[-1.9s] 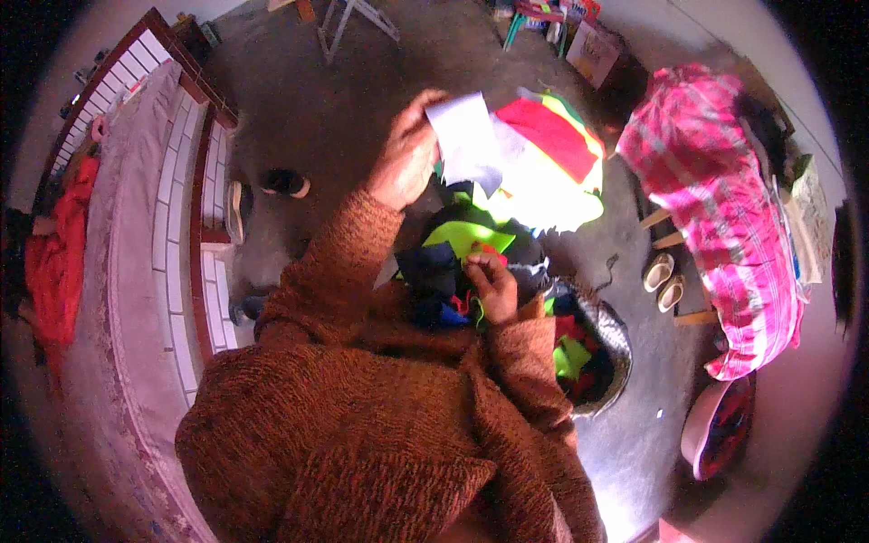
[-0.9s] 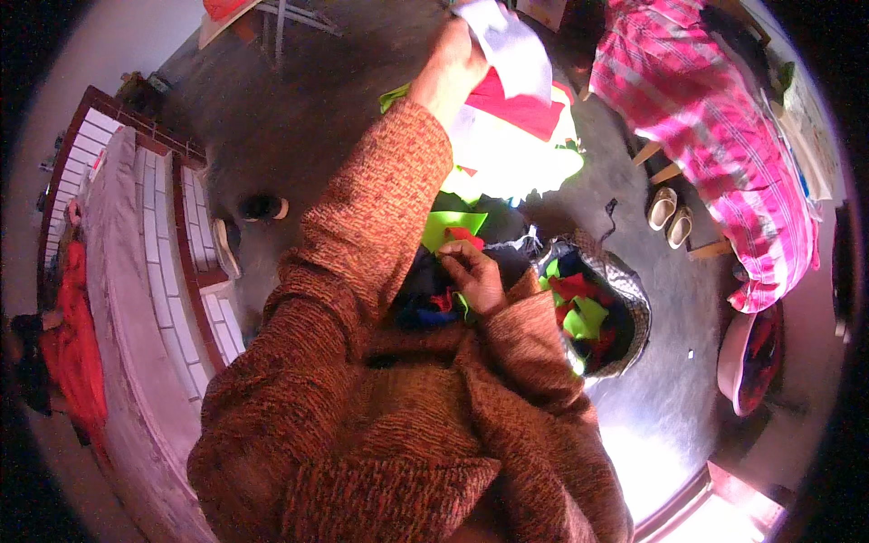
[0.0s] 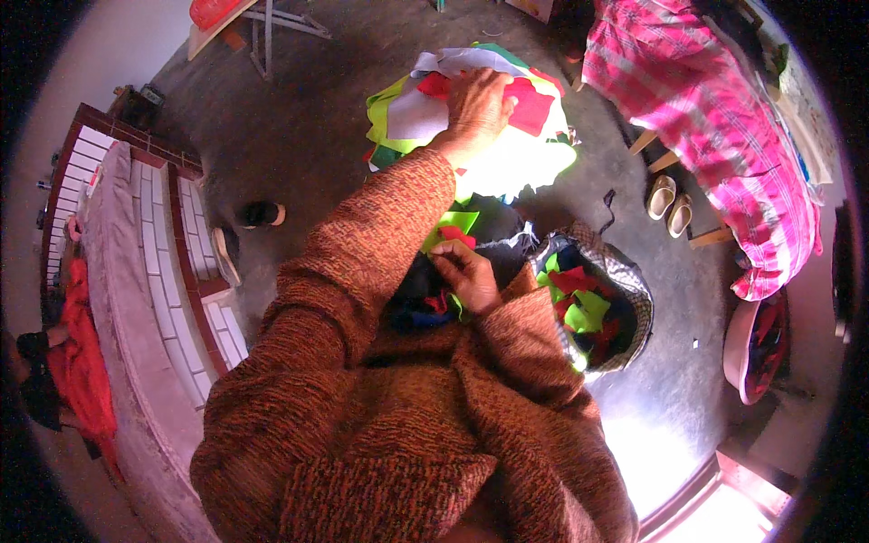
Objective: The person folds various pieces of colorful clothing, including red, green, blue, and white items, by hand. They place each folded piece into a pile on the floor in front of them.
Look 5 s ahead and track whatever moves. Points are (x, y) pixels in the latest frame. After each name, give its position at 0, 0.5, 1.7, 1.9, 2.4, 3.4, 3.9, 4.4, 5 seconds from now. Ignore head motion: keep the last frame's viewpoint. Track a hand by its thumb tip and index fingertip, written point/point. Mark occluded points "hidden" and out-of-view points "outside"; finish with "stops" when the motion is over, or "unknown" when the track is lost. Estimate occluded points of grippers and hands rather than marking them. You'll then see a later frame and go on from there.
wide red fabric piece: (520, 103) (526, 105) (481, 99) stops
neon green fabric piece: (456, 223) (456, 223) (456, 223) (456, 223) (447, 222) (432, 222) (428, 225) (422, 230) (452, 224)
left hand: (513, 98)/(508, 81) (516, 116)/(516, 107) (518, 168)/(522, 158) (519, 138)/(514, 128) (476, 110)/(464, 80) (429, 222)/(422, 204) (443, 216)/(436, 213) (433, 200)/(430, 195) (463, 245)/(463, 229)
right hand: (439, 263)/(436, 254) (438, 264)/(437, 254) (439, 261)/(437, 253) (440, 262)/(438, 252) (446, 253)/(439, 240) (473, 261)/(467, 257) (453, 250)/(457, 228) (449, 251)/(447, 235) (450, 253)/(452, 237)

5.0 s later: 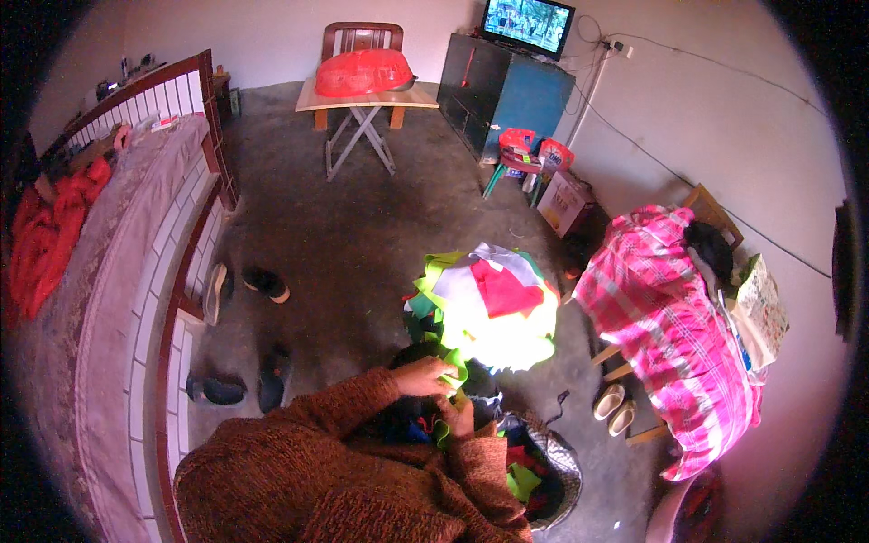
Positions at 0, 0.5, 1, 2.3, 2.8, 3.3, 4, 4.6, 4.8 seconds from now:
neon green fabric piece: (455, 371) (449, 372) (455, 381) (482, 378) (459, 347) (500, 294) stops
left hand: (453, 390)/(456, 379) (458, 364)/(461, 352) (459, 360)/(463, 349) (454, 388)/(453, 377) (450, 334)/(463, 329) (497, 281)/(504, 273) (474, 279)/(471, 273) (461, 286)/(474, 281) (450, 292)/(459, 282)
right hand: (436, 394)/(440, 384) (432, 396)/(435, 390) (430, 402)/(440, 384) (484, 387)/(470, 372) (478, 387)/(467, 382) (458, 384)/(451, 382) (453, 385)/(448, 381) (454, 385)/(449, 380) (463, 384)/(453, 381)

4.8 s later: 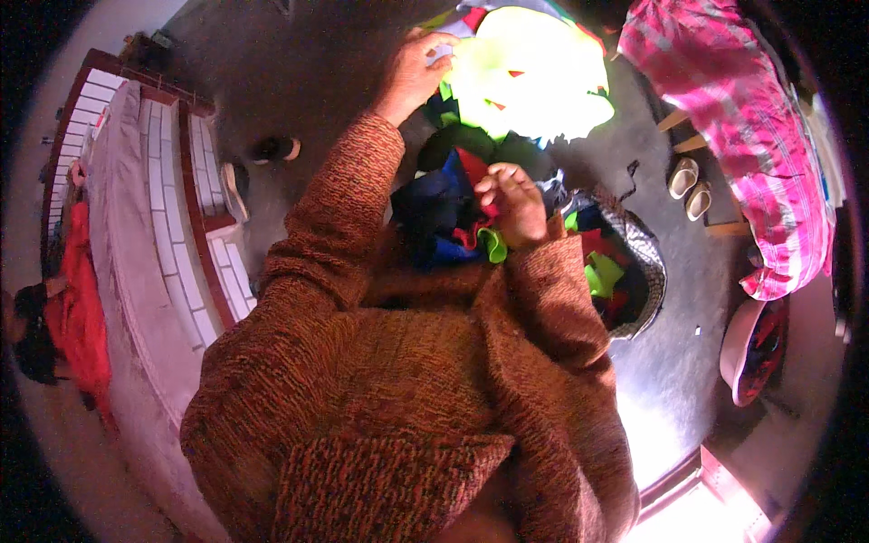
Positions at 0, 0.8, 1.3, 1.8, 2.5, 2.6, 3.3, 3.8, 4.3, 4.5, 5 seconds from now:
navy fabric piece: (428, 202) (426, 194) (436, 147) (460, 144) (511, 161) (509, 154) (485, 139) hidden hidden hidden (470, 174)
left hand: (449, 61)/(456, 44) (436, 178)/(434, 171) (437, 118)/(446, 121) (433, 113)/(453, 108) (474, 163)/(467, 106) (492, 178)/(501, 122) (483, 173)/(479, 168) (476, 173)/(470, 169) (475, 166)/(465, 165) (470, 164)/(466, 163) (459, 160)/(460, 154)
right hand: (505, 172)/(492, 171) (548, 165)/(523, 163) (491, 195)/(488, 154) (482, 189)/(485, 175) (509, 173)/(499, 170) (504, 178)/(495, 179) (490, 204)/(483, 200) (499, 181)/(504, 176) (499, 191)/(489, 188) stops

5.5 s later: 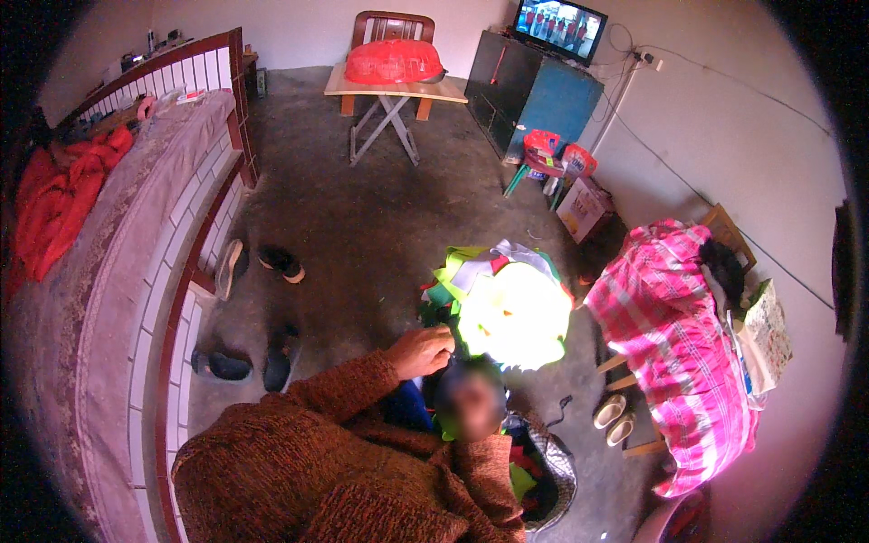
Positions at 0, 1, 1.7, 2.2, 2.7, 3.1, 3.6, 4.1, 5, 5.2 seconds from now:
navy fabric piece: (448, 372) (445, 387) (442, 380) (437, 367) (442, 352) (450, 331) (465, 304) (509, 266) stops
left hand: (447, 353)/(446, 351) (424, 392)/(423, 381) (428, 363)/(427, 358) (432, 333)/(431, 331) (431, 275)/(439, 280) (444, 253)/(452, 253) (454, 223)/(464, 216) (515, 204)/(524, 196) (443, 241)/(450, 238) (451, 245)/(449, 243)
right hand: (460, 394)/(460, 387) (450, 400)/(458, 398) (451, 401)/(460, 398) (451, 400)/(459, 397) (450, 398)/(458, 395) (452, 398)/(459, 388) (451, 399)/(451, 393) (447, 396)/(449, 393) stops

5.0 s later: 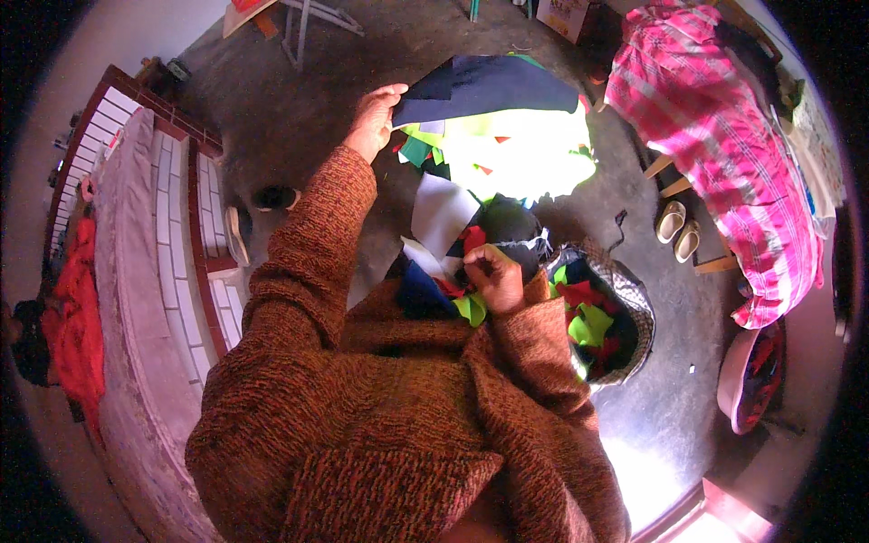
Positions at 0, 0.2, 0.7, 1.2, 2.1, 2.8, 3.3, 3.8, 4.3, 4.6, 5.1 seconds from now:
navy fabric piece: (486, 86) (485, 87) (484, 87) (519, 79) stops
square pale lavender fabric piece: (441, 212) (441, 212) (441, 212) (441, 212) (398, 149) (469, 106) (478, 114) stops
left hand: (397, 92)/(404, 85) (408, 91)/(407, 90) (412, 100)/(401, 94) (422, 198)/(416, 194) (374, 135)/(382, 124) (467, 175)/(465, 157) (464, 191)/(462, 174) (443, 228)/(438, 211) (445, 226)/(437, 222) (434, 209)/(438, 207) (451, 219)/(455, 208)
right hand: (468, 266)/(470, 261) (469, 267)/(472, 262) (474, 267)/(473, 262) (473, 267)/(472, 260) (472, 265)/(473, 261) (473, 266)/(473, 260) (471, 269)/(472, 263) (458, 292)/(457, 280) (525, 249)/(524, 236) (525, 248)/(524, 236) (455, 258)/(470, 208)

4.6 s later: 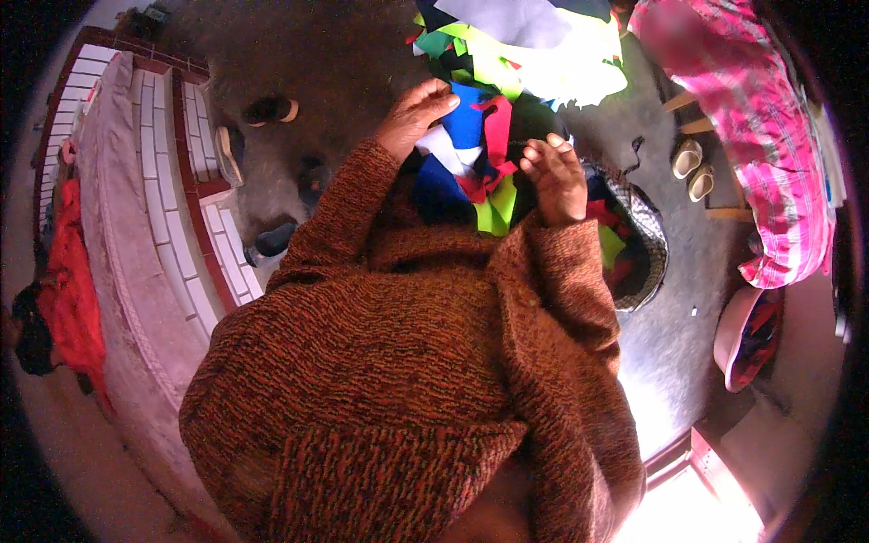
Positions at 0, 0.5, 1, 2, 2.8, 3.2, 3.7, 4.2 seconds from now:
bright blue fabric piece: (463, 117) (471, 117) (461, 116) (475, 112) (434, 75) outside (543, 22) (545, 28)
narrow red fabric strip: (497, 129) (497, 129) (483, 121) hidden (478, 106) stops
left hand: (454, 102)/(458, 102) (473, 116)/(476, 105) (469, 110)/(474, 98) (473, 104)/(478, 101) (431, 63)/(437, 50) outside (524, 2)/outside (496, 2)/outside
right hand: (552, 152)/(551, 140) (477, 157)/(494, 105) (470, 156)/(483, 118) (478, 160)/(478, 156) (469, 168)/(464, 161) stops

